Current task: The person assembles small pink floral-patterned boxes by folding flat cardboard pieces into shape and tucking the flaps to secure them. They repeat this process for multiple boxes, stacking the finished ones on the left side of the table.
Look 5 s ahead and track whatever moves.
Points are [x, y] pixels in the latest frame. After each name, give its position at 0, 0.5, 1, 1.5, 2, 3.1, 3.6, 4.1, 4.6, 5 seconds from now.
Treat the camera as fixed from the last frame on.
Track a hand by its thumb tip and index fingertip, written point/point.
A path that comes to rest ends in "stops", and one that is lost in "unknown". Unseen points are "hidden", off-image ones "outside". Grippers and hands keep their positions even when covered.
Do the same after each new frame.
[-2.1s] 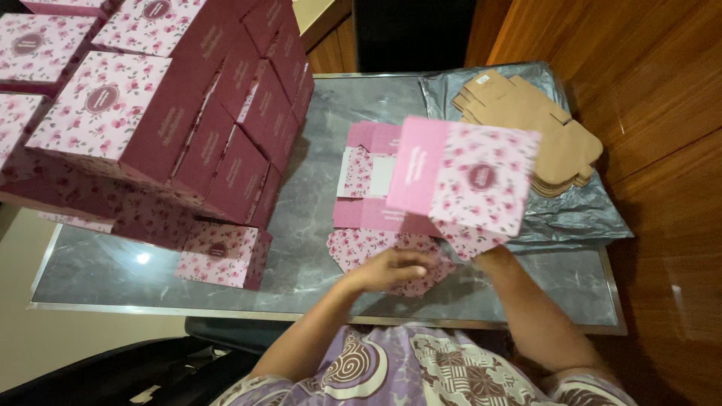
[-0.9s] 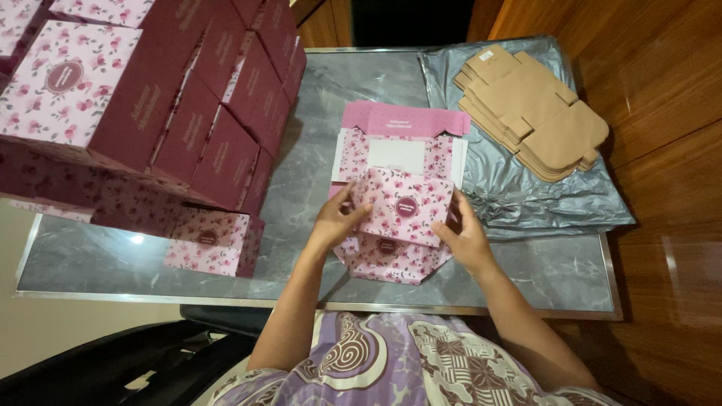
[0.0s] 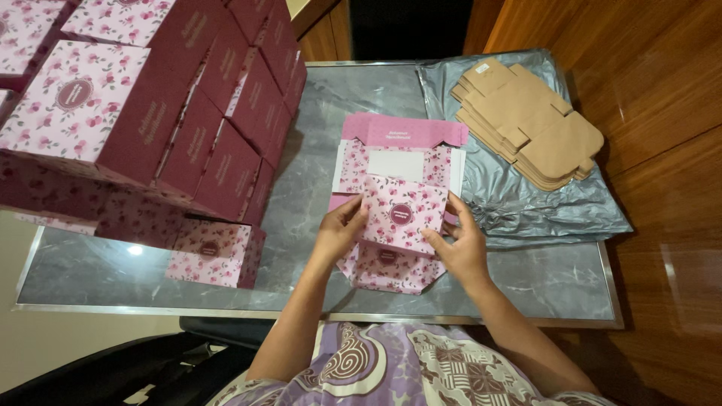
pink floral cardboard box: [403, 214] [400, 218] [398, 221] [391, 218] [390, 224] [393, 210] [391, 209] [393, 210] [384, 222] [327, 227]
left hand: [366, 213]/[363, 197] [366, 211]/[368, 211] [364, 219]/[365, 210] [370, 252]/[348, 182] [368, 250]/[355, 188] [363, 240]/[355, 173] [365, 206]/[356, 167] [374, 212]/[358, 168] [360, 212]/[346, 176] [285, 255]/[267, 226]
right hand: [423, 231]/[448, 193] [423, 231]/[446, 197] [424, 235]/[439, 210] [422, 250]/[433, 227] [419, 264]/[433, 246] [430, 239]/[453, 187] [425, 228]/[434, 192] [426, 226]/[434, 194] [415, 228]/[423, 198] [366, 216]/[367, 201]

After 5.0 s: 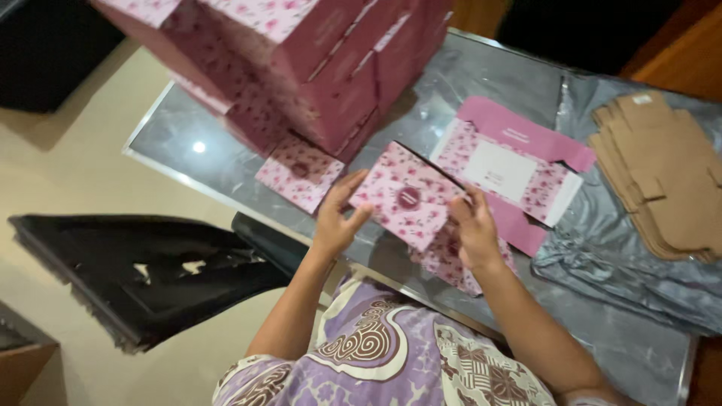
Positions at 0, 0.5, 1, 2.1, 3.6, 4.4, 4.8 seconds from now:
pink floral cardboard box: [408, 196] [288, 178] [278, 171] [283, 166] stops
pink floral cardboard box: [494, 192] [494, 192] [494, 192] [480, 195] [486, 160] stops
left hand: [370, 207]/[362, 173] [237, 184]/[231, 167] [320, 208]/[250, 195] [415, 213]/[408, 187] [469, 238]/[467, 228] [453, 238]/[452, 199] [451, 250]/[475, 213]
right hand: [456, 200]/[458, 186] [344, 192]/[344, 168] [360, 208]/[353, 187] [449, 269]/[448, 255] [500, 246]/[505, 243] [496, 241]/[553, 204] [497, 248]/[508, 212]

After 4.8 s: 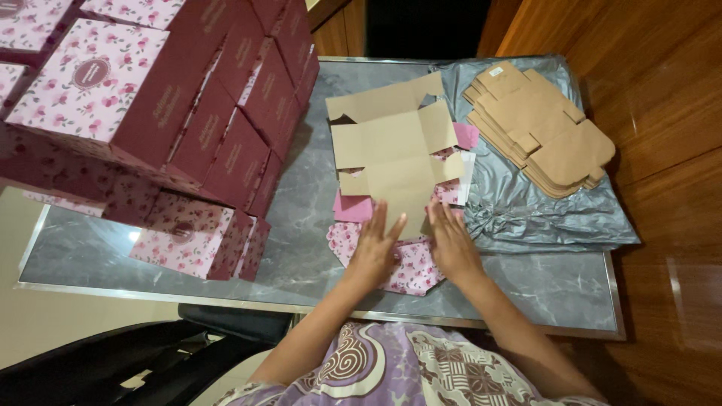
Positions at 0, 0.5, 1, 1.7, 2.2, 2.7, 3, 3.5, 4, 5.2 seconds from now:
pink floral cardboard box: [396, 161] [399, 157] [399, 172] [389, 174] [400, 194] [404, 206] [403, 210] [403, 210] [402, 209] [407, 201]
left hand: [395, 255]/[402, 215] [426, 267]/[425, 214] [416, 277]/[411, 228] [378, 214]/[368, 180] [406, 249]/[404, 215] [385, 238]/[340, 195] [386, 238]/[373, 198] [394, 225]/[394, 185] [381, 207]/[332, 167] [369, 142]/[353, 118]
right hand: [436, 239]/[432, 203] [412, 251]/[419, 210] [435, 244]/[437, 221] [429, 215]/[447, 176] [410, 247]/[416, 201] [441, 223]/[452, 194] [436, 231]/[464, 184] [414, 226]/[414, 190] [416, 188]/[418, 162] [414, 220]/[409, 191]

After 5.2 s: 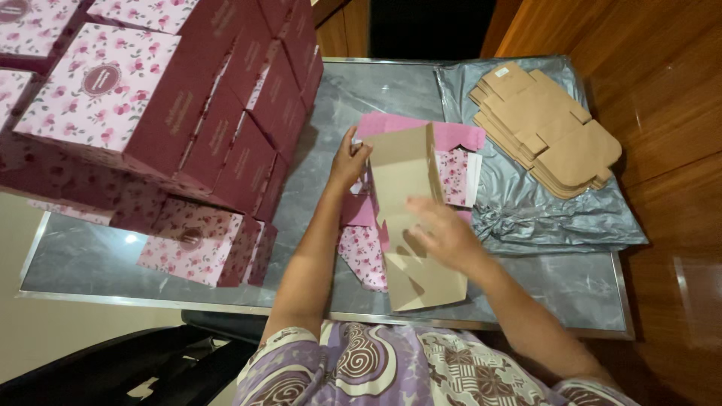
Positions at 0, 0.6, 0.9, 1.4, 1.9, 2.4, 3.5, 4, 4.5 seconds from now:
pink floral cardboard box: [411, 209] [413, 230] [411, 233] [395, 241] [395, 218] [422, 183] [412, 189] [412, 187] [415, 191]
left hand: [371, 148]/[355, 123] [363, 182]/[369, 151] [359, 192]/[369, 165] [328, 206]/[338, 183] [307, 217]/[323, 199] [371, 250]/[374, 235] [415, 233]/[418, 216] [419, 232]/[422, 211] [418, 234]/[427, 210]
right hand: [419, 228]/[413, 199] [406, 270]/[397, 238] [397, 268]/[393, 237] [408, 279]/[394, 245] [425, 268]/[416, 264] [421, 252]/[421, 229] [422, 256]/[432, 233] [423, 256]/[437, 246] [424, 262]/[431, 256]

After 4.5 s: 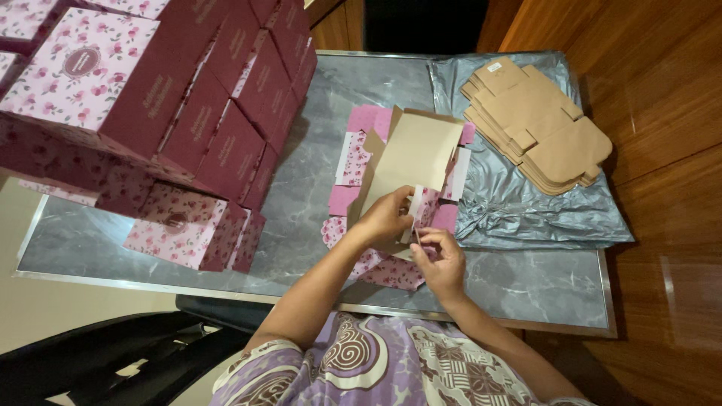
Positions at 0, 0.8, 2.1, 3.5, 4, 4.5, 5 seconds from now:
pink floral cardboard box: [406, 176] [396, 182] [396, 168] [396, 163] [393, 174] [389, 184] [396, 190]
left hand: [409, 218]/[418, 195] [416, 221]/[419, 198] [416, 221]/[424, 203] [416, 216]/[424, 212] [409, 199]/[421, 187] [402, 190]/[425, 200] [407, 195]/[434, 203]
right hand: [413, 246]/[421, 240] [420, 241]/[429, 245] [422, 243]/[430, 250] [419, 242]/[429, 240] [437, 228]/[435, 230] [441, 222]/[446, 227] [441, 222]/[447, 226]

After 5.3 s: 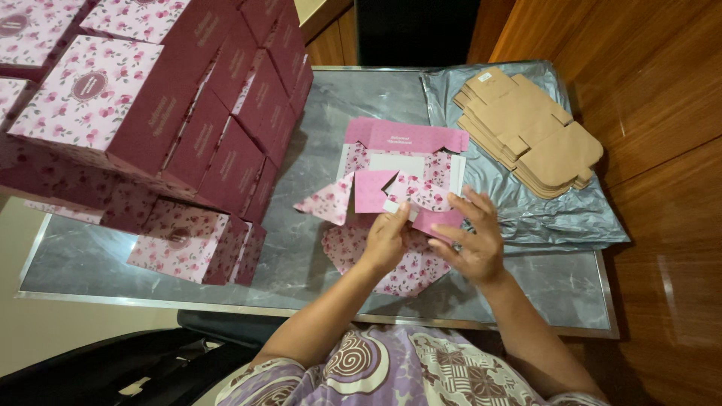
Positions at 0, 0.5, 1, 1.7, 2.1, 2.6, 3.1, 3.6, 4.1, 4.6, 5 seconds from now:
pink floral cardboard box: [393, 198] [388, 179] [423, 187] [432, 175] [428, 173] [433, 176] [434, 178] [409, 189] [426, 203] [417, 202] [419, 199]
left hand: [404, 203]/[429, 211] [417, 217]/[416, 211] [388, 234]/[393, 216] [406, 219]/[404, 216] [404, 225]/[405, 222] [408, 227]/[407, 221] [387, 194]/[403, 177] [372, 195]/[388, 192] [399, 218]/[404, 234] [395, 217]/[399, 225] [398, 213]/[405, 220]
right hand: [431, 240]/[436, 229] [427, 239]/[434, 222] [441, 215]/[450, 183] [437, 209]/[440, 204] [431, 216]/[431, 213] [429, 222]/[422, 214] [420, 225]/[423, 220] [414, 230]/[415, 218] [450, 201]/[437, 197] [443, 202]/[433, 198] [433, 214]/[429, 202]

